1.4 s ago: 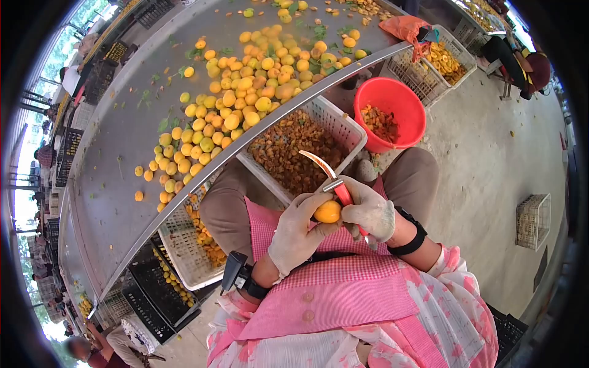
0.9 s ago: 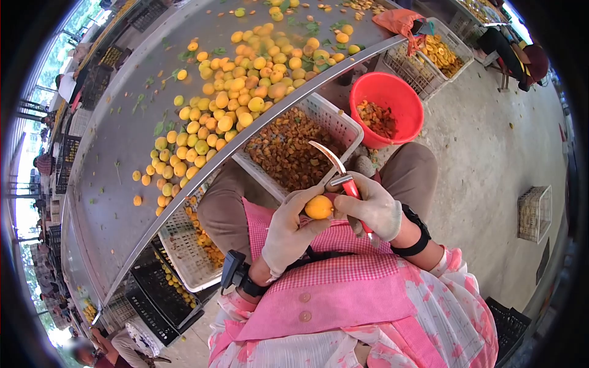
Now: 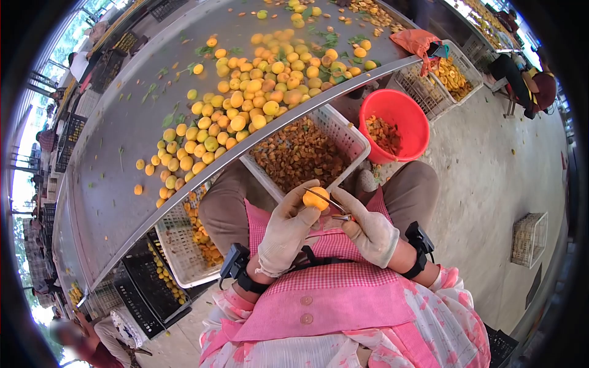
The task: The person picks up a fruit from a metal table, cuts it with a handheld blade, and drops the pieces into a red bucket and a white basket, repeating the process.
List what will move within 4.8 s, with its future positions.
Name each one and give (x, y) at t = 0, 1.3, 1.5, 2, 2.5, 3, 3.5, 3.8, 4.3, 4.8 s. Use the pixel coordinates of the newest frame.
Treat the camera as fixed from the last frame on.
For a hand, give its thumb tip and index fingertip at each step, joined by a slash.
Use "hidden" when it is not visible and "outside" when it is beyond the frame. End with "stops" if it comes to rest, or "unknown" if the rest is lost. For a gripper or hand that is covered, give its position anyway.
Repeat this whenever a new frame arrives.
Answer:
curved knife with red handle: (341, 211) (341, 207) (342, 207) (341, 206) (338, 206) (338, 207) (343, 218) (340, 219) (341, 233) (345, 222)
orange apricot: (316, 199) (325, 195) (326, 196) (323, 195) (320, 195) (321, 197) (328, 208) (327, 213) (325, 229) (329, 212)
left hand: (315, 208)/(316, 184) (329, 205)/(330, 186) (332, 207)/(326, 182) (330, 205)/(320, 179) (327, 208)/(316, 181) (328, 210)/(319, 183) (336, 220)/(325, 199) (338, 225)/(323, 205) (336, 235)/(323, 219) (332, 230)/(326, 206)
right hand: (344, 225)/(339, 190) (337, 219)/(341, 178) (336, 219)/(340, 179) (336, 218)/(339, 181) (333, 220)/(334, 181) (332, 221)/(332, 182) (330, 226)/(323, 186) (328, 229)/(317, 199) (327, 249)/(314, 222) (334, 235)/(319, 187)

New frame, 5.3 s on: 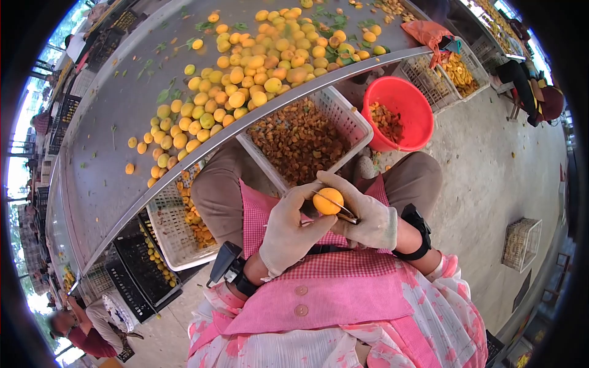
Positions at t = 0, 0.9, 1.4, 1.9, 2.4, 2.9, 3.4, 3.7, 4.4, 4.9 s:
orange apricot: (328, 201) (325, 196) (325, 199) (323, 196) (313, 191) (313, 191) (313, 191) (312, 192) (316, 194) (323, 195)
left hand: (328, 219)/(322, 187) (330, 214)/(322, 179) (327, 213)/(321, 186) (322, 206)/(320, 182) (310, 202)/(310, 178) unknown
right hand: (329, 226)/(323, 174) (334, 223)/(328, 175) (334, 227)/(326, 180) (339, 223)/(333, 176) (339, 229)/(331, 181) (340, 230)/(333, 183) (339, 231)/(330, 186) (339, 233)/(329, 189) (339, 231)/(329, 189) (336, 224)/(330, 183)

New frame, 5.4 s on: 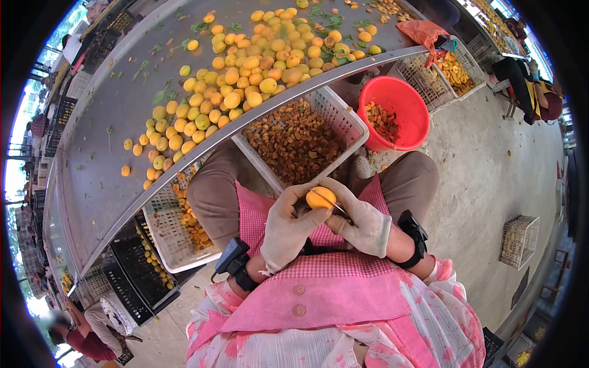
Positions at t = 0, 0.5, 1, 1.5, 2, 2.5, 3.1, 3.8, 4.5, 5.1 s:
curved knife with red handle: (341, 213) (337, 209) (335, 212) (328, 216) (327, 224) (339, 195) (329, 183) (352, 181) (414, 158) (387, 187)
orange apricot: (320, 198) (320, 197) (318, 200) (315, 209) (317, 219) (306, 204) (191, 210) (212, 189) (317, 187) (318, 193)
left hand: (322, 210)/(314, 184) (324, 207)/(318, 186) (328, 209)/(322, 189) (327, 215)/(315, 193) (328, 227)/(318, 206) (318, 212)/(315, 190) (192, 217)/(189, 209) (217, 192)/(212, 177) (340, 192)/(329, 186) (341, 197)/(327, 185)
right hand: (328, 222)/(324, 181) (322, 218)/(318, 177) (321, 221)/(307, 182) (317, 228)/(300, 197) (319, 238)/(303, 213) (331, 216)/(314, 176) (327, 169)/(313, 145) (345, 178)/(328, 182) (392, 133)/(371, 121) (349, 169)/(340, 151)

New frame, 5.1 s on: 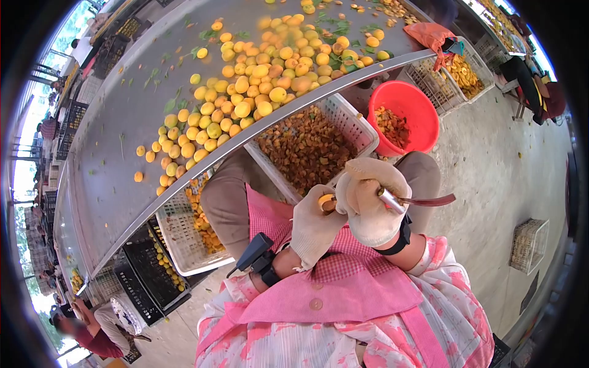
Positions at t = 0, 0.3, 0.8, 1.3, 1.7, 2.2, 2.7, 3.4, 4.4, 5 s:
curved knife with red handle: (391, 200) (387, 178) (392, 150) (395, 146) (359, 167) (318, 185) (299, 189) (362, 150) (448, 165) (437, 159)
orange apricot: (327, 202) (323, 206) (334, 212) (341, 209) (313, 192) (292, 192) (276, 207) hidden hidden hidden
left hand: (349, 206)/(336, 195) (343, 211)/(337, 196) (355, 219)/(348, 213) (360, 222)/(353, 202) (297, 188)/(316, 173) (292, 200)/(289, 175) (268, 206)/(279, 190) (179, 222)/(183, 218) (160, 128)/(150, 118) (169, 138)/(167, 133)
right hand: (354, 182)/(346, 166) (364, 165)/(340, 156) (373, 139)/(357, 135) (376, 136)/(366, 132) (341, 168)/(334, 157) (300, 196)/(293, 185) (287, 203)/(278, 203) (355, 153)/(349, 145) (442, 161)/(447, 155) (433, 153)/(436, 147)

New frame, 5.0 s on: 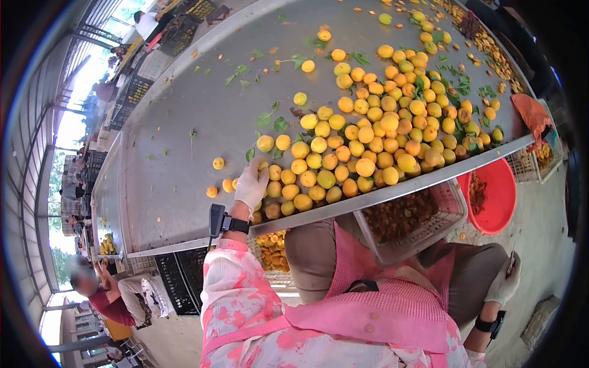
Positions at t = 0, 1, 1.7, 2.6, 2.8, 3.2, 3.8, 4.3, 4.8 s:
curved knife with red handle: (511, 265) (509, 264) (510, 263) (511, 258) (507, 258) (504, 264) (508, 274) (509, 271) (512, 279)
handful of greenish apricots: (262, 167) (325, 167) (323, 181) (200, 269) (186, 280) hidden hidden hidden hidden
yellow-green apricot: (300, 98) (300, 98) (300, 98) (300, 98) (300, 98) (300, 98) (302, 96) (345, 93) (397, 94)
left hand: (265, 169)/(262, 161) (333, 185)/(320, 162) (330, 189)/(318, 175) (191, 265)/(193, 255) (186, 279)/(177, 279) (209, 213)/(191, 205) (313, 99)/(305, 92) (405, 95)/(402, 85) (403, 102)/(397, 87)
right hand: (510, 260)/(514, 253) (505, 264)/(513, 252) (508, 260)/(513, 252) (508, 256)/(512, 249) (504, 256)/(509, 247) (503, 265)/(509, 255) (507, 272)/(511, 266) (508, 268)/(512, 260) (509, 280)/(515, 269)

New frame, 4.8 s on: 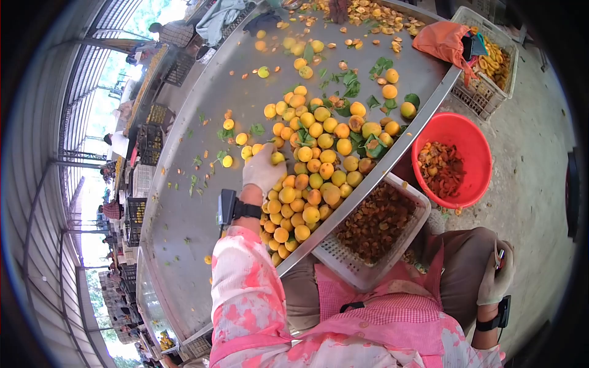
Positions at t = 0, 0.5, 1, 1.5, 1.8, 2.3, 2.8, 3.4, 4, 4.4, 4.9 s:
curved knife with red handle: (499, 257) (500, 260) (500, 259) (498, 247) (481, 234) (489, 264) (508, 264) (505, 254) (500, 247) (498, 241) (496, 232)
yellow-green apricot: (277, 158) (268, 209) (260, 260) (254, 306) (243, 342) hidden hidden hidden hidden hidden hidden
yellow apricot: hidden hidden hidden hidden hidden hidden (314, 177) (284, 165) hidden hidden hidden
left hand: (282, 164)/(276, 151) (308, 170)/(295, 158) (301, 178)/(288, 169) (260, 310)/(246, 303) (246, 343)/(238, 342) (250, 276)/(242, 265) (324, 183)/(308, 169) (285, 163)/(288, 159) (300, 159)/(294, 147) (300, 125)/(302, 109) (285, 113)/(281, 105)
right hand: (496, 259)/(500, 243) (498, 262)/(502, 248) (497, 260)/(501, 246) (490, 245)/(494, 234) (474, 236)/(475, 226) (486, 261)/(488, 250) (505, 260)/(509, 251) (501, 253)/(504, 241) (497, 246)/(499, 235) (494, 241)/(496, 229) (493, 235)/(495, 223)

